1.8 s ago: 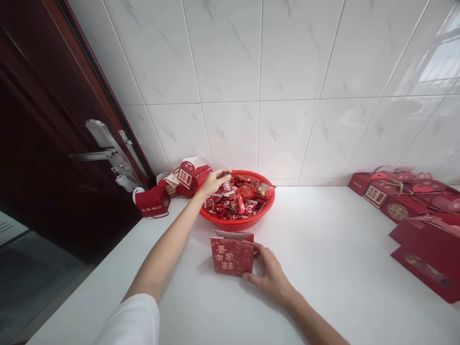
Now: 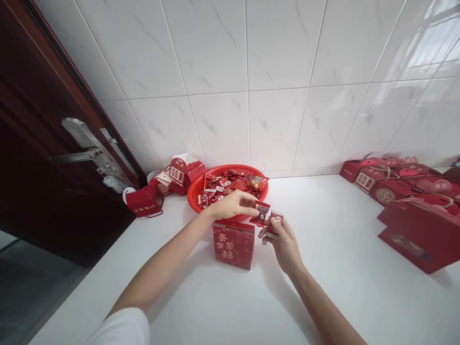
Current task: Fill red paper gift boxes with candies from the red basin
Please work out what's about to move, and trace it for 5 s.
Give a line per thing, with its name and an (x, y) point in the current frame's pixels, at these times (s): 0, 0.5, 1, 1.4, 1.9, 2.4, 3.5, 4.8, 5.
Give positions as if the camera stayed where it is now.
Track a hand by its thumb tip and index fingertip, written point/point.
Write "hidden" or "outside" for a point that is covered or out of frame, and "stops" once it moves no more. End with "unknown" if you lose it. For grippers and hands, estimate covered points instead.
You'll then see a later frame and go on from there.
bunch of red wrapped candies: (268, 219) (271, 226) (276, 227) (275, 228) (273, 229) (274, 228) (272, 227) (276, 225) (277, 225)
red and white snack packet: hidden hidden hidden hidden (217, 167) (228, 182) stops
left hand: (263, 215)/(262, 214) (254, 208)/(256, 206) (225, 186)/(225, 180) (219, 180)/(218, 178) (215, 164)/(215, 167) (228, 174)/(226, 180) (221, 196)/(215, 197) (268, 223)/(260, 215) (270, 226)/(258, 216)

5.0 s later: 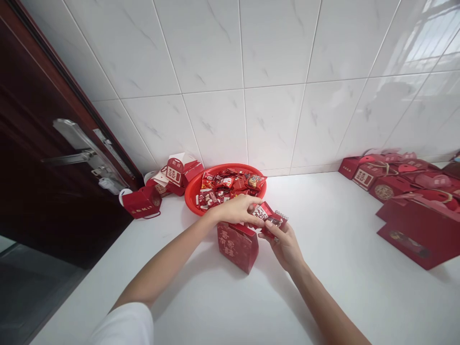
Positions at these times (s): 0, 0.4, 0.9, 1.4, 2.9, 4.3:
red candy packet with white label: (262, 213) (270, 221) (273, 222) (272, 223) (269, 223) (275, 218)
left hand: (268, 226)/(256, 216) (264, 221)/(266, 210) (226, 201)/(227, 197) (228, 205)/(226, 198) (213, 185)/(217, 180) (254, 223)/(265, 209)

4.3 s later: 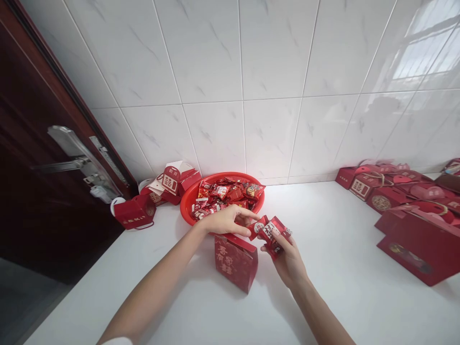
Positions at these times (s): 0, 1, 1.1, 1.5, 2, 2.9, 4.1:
red floral paper gift bag: (236, 263) (236, 263) (236, 263) (236, 263) (236, 263) (236, 271) (236, 279)
bunch of red wrapped candies: (278, 238) (276, 237) (276, 236) (275, 241) (272, 242) (283, 228) (247, 235)
red candy packet with round emblem: (257, 228) (260, 223) (259, 224) (260, 230) (259, 240) (269, 227) (237, 262)
left hand: (252, 236)/(263, 221) (260, 225)/(260, 215) (260, 226)/(260, 217) (258, 231)/(260, 219) (253, 246)/(264, 231) (233, 243)/(240, 240) (234, 276)/(246, 239)
right hand: (271, 228)/(266, 225) (270, 229)/(265, 229) (270, 228)/(264, 228) (264, 234)/(263, 231) (260, 236)/(258, 232) (269, 225)/(272, 223) (224, 248)/(236, 245)

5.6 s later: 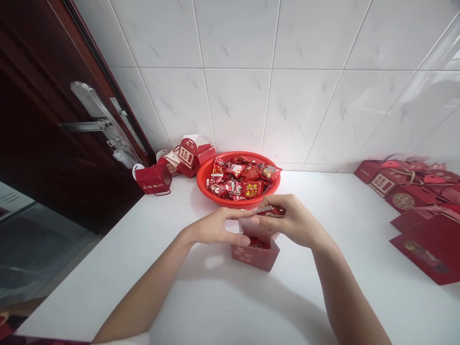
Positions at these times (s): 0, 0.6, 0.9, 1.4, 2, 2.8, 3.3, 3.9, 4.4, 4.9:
red floral paper gift bag: (255, 250) (255, 252) (255, 252) (255, 248) (253, 241) (253, 235) (256, 237) (257, 246) (258, 245) (259, 240)
bunch of red wrapped candies: (270, 210) (260, 220) (258, 242) hidden hidden hidden hidden hidden hidden hidden
left hand: (251, 245)/(262, 214) (251, 245)/(263, 217) (251, 244)/(261, 212) (252, 225)/(261, 210) (252, 224)/(255, 203) (245, 209)/(244, 195) (245, 208)/(245, 195) (245, 211)/(244, 199) (248, 212)/(246, 199) (247, 204)/(247, 196)
right hand: (249, 219)/(264, 223) (255, 224)/(256, 228) (260, 220)/(258, 222) (268, 211)/(271, 209) (269, 228)/(269, 217) (265, 209)/(267, 215) (265, 207)/(260, 206) (267, 212)/(258, 200) (264, 203)/(259, 200) (265, 201)/(266, 204)

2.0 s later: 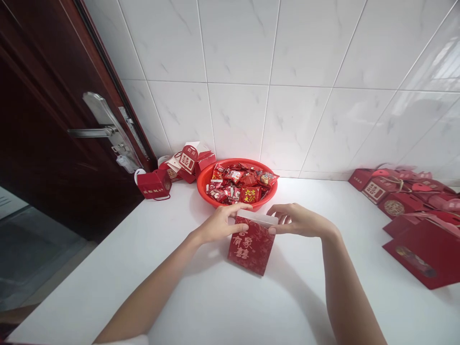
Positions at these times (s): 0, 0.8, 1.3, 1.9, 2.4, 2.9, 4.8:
red floral paper gift bag: (252, 243) (252, 236) (254, 237) (255, 245) (256, 244) (256, 238) (404, 247)
left hand: (251, 228)/(253, 207) (244, 213)/(243, 199) (244, 211)/(244, 200) (244, 214)/(243, 203) (247, 216)/(245, 204) (246, 208)/(246, 201) (191, 177)/(190, 187)
right hand: (267, 231)/(267, 222) (263, 213)/(265, 219) (263, 210)/(258, 211) (265, 215)/(257, 204) (262, 207)/(257, 204) (263, 205)/(263, 208) unknown

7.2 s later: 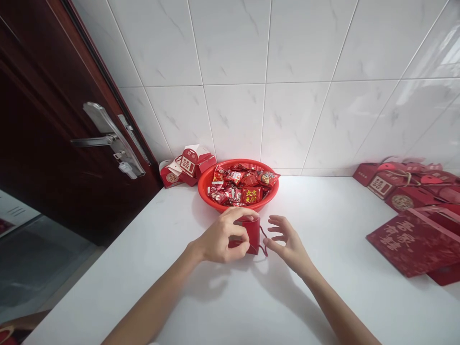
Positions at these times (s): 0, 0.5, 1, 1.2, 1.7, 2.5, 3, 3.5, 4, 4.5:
small red gift box with cord handles: (244, 236) (242, 237) (243, 244) (253, 259) (255, 253) (249, 248) (250, 253) (248, 249) stops
left hand: (244, 242)/(248, 249) (237, 221)/(244, 225) (240, 234)/(249, 218) (253, 260)/(259, 229) (243, 255)/(250, 222) (250, 248)/(249, 220) (252, 260)/(254, 225) (237, 244)/(245, 216) (229, 205)/(233, 200) (231, 206)/(233, 191)
right hand: (265, 236)/(269, 218) (261, 237)/(262, 224) (262, 228)/(260, 230) (253, 238)/(263, 234) (269, 231)/(272, 227) (270, 224)/(271, 235) (261, 243)/(259, 225) (254, 270)/(256, 227) (257, 254)/(264, 217) (275, 233)/(274, 215)

